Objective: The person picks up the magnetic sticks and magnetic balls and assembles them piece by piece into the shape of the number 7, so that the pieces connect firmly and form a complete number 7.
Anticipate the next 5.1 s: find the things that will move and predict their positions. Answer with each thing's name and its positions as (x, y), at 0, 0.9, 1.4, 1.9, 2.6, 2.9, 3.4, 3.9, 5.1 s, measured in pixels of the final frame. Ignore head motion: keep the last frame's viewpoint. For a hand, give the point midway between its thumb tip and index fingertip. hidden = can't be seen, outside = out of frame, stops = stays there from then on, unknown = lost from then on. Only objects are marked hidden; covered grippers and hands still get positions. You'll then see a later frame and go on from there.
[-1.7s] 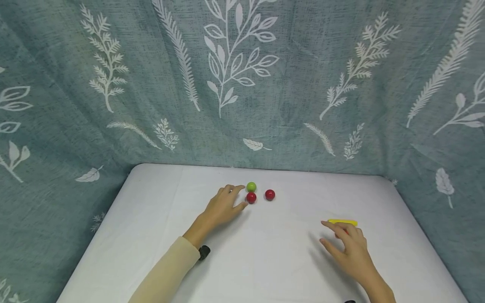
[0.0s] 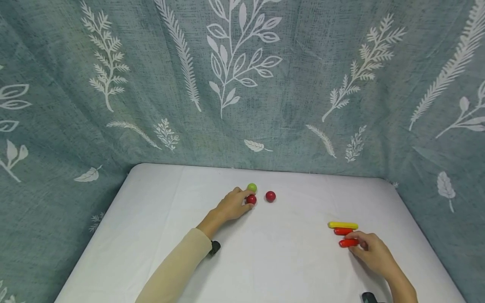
red magnetic ball: (252, 199) (246, 202) (230, 204) (214, 211) (211, 216) stops
short red magnetic stick: (349, 242) (336, 242) (300, 228) (271, 220) (241, 216) (230, 216) (225, 217) stops
left hand: (259, 198) (255, 201) (238, 203) (223, 210) (220, 214) stops
right hand: (349, 240) (336, 240) (301, 226) (274, 219) (245, 214) (235, 214) (231, 214) (231, 214) (265, 208)

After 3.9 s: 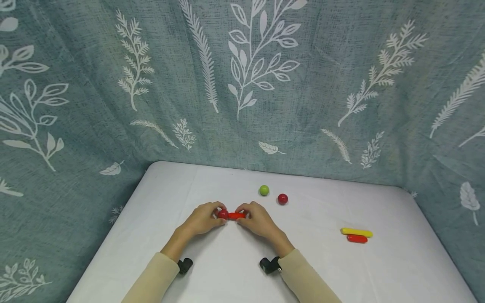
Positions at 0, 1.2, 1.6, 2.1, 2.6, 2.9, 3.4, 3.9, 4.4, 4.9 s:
red magnetic ball: (283, 199) (283, 199) (283, 199) (283, 198) (283, 199) (282, 197) (275, 200) (263, 209) (254, 218) (250, 217)
right hand: (243, 214) (277, 210) (287, 199) (287, 196) (287, 196) (286, 195) (279, 199) (267, 208) (258, 216) (255, 216)

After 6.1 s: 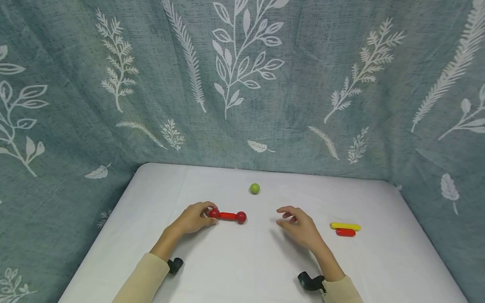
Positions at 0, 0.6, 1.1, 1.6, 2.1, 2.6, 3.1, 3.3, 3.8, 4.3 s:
short red magnetic stick: (346, 232) (346, 232) (346, 232) (346, 233) (346, 237) (343, 234) (320, 230) (310, 230) (289, 230) (260, 232)
right hand: (282, 214) (327, 219) (350, 227) (350, 230) (350, 233) (345, 233) (323, 229) (314, 228) (293, 229) (265, 230)

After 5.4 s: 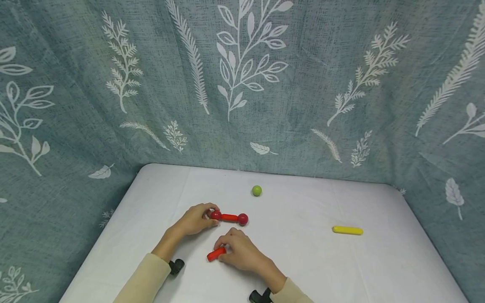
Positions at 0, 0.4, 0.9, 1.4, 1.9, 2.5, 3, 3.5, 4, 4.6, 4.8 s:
right hand: (223, 250) (223, 250) (224, 250) (246, 241) (278, 235) (317, 232) (344, 229) (350, 229) (349, 227) (347, 227) (342, 227)

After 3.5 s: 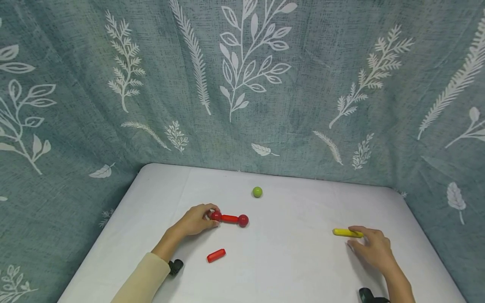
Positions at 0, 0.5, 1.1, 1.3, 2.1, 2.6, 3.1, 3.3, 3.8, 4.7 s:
long yellow magnetic stick: (349, 233) (349, 232) (347, 232) (342, 231) (311, 230) (291, 231) (269, 231) (259, 232) (245, 238) (239, 238)
right hand: (351, 232) (350, 230) (348, 229) (343, 229) (313, 227) (293, 227) (272, 228) (264, 230) (251, 237) (244, 235)

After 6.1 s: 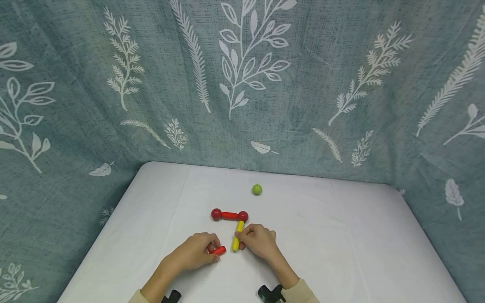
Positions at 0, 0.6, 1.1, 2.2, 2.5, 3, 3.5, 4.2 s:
short red magnetic stick: (217, 252) (222, 263) (230, 263) (223, 263) (222, 264) (221, 264) (219, 264) (230, 262)
left hand: (227, 251) (230, 259) (236, 260) (231, 262) (227, 261) (229, 251) (227, 261) (236, 259)

